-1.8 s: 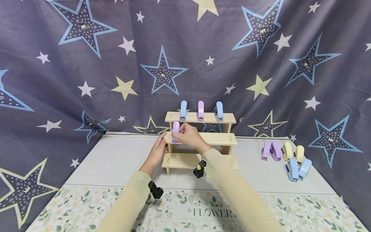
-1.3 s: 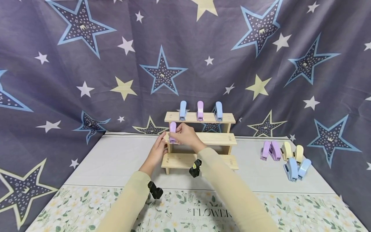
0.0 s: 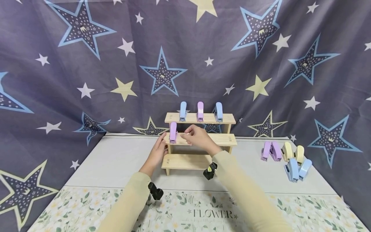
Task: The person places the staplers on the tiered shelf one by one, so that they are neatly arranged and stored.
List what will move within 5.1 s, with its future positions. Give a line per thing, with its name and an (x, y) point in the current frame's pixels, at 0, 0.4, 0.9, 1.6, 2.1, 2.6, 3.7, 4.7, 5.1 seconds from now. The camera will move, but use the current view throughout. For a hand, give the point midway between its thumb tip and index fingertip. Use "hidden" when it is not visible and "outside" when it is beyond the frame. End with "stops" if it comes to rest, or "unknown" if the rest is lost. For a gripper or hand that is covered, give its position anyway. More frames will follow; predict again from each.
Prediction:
purple stapler: (266, 151) (266, 151) (266, 151) (266, 151) (266, 151) (266, 151) (264, 152) (250, 137) (234, 135)
right hand: (180, 134) (194, 136) (213, 137) (251, 139) (263, 144) (263, 149) (259, 152) (247, 137) (232, 136)

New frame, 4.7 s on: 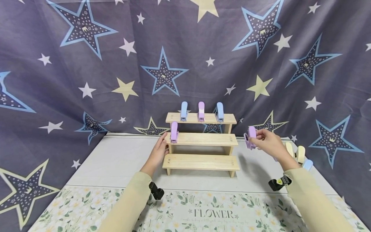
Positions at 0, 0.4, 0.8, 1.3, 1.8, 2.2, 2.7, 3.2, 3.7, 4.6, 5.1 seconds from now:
purple stapler: (251, 137) (235, 135) (215, 135) (198, 135) (193, 132) stops
right hand: (248, 137) (233, 136) (213, 137) (195, 136) (190, 133) (188, 133) (187, 132) (189, 131) (208, 136) (260, 153) (288, 158)

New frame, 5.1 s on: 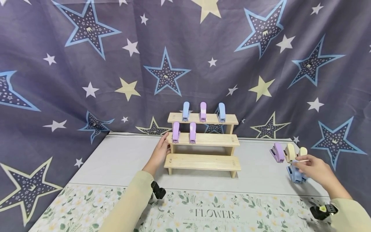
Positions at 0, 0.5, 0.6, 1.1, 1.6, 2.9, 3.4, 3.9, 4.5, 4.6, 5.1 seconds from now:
light blue stapler: (295, 173) (295, 172) (294, 171) (291, 172) (282, 170) (221, 135) (213, 133) stops
right hand: (290, 159) (294, 164) (293, 164) (287, 169) (280, 166) (219, 135) (210, 132) (210, 131) (214, 133) (217, 133) (235, 135)

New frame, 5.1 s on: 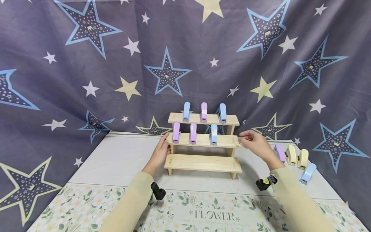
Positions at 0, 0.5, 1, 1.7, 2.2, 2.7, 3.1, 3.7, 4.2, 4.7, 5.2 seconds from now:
purple stapler: (280, 153) (280, 153) (280, 153) (278, 153) (279, 154) (280, 156) (278, 157) (275, 151) (263, 141) (247, 136) (236, 136)
right hand: (236, 136) (262, 138) (275, 142) (277, 150) (277, 153) (275, 156) (274, 158) (270, 151) (258, 141) (244, 137) (233, 137)

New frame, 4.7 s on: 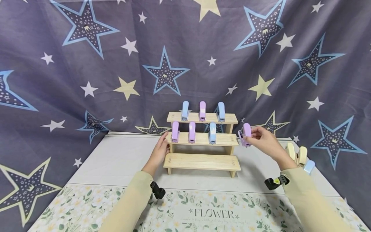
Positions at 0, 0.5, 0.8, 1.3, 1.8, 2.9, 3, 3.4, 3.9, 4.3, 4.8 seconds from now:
purple stapler: (246, 135) (234, 135) (231, 134) stops
right hand: (242, 135) (232, 136) (228, 135) (226, 134) (226, 133) (261, 146) (268, 148) (291, 156) (305, 163) (307, 166) (305, 168)

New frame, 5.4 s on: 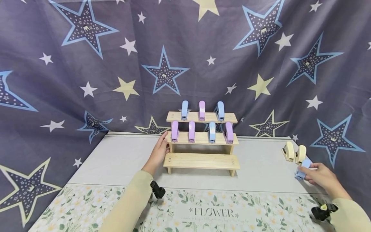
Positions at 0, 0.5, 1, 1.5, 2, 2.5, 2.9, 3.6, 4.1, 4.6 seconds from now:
light blue stapler: (304, 169) (291, 165) (268, 160) (240, 158) (211, 158) (190, 157) (182, 155) stops
right hand: (301, 166) (287, 162) (264, 157) (236, 157) (208, 158) (186, 157) (178, 154) (178, 152) (180, 153) (194, 154)

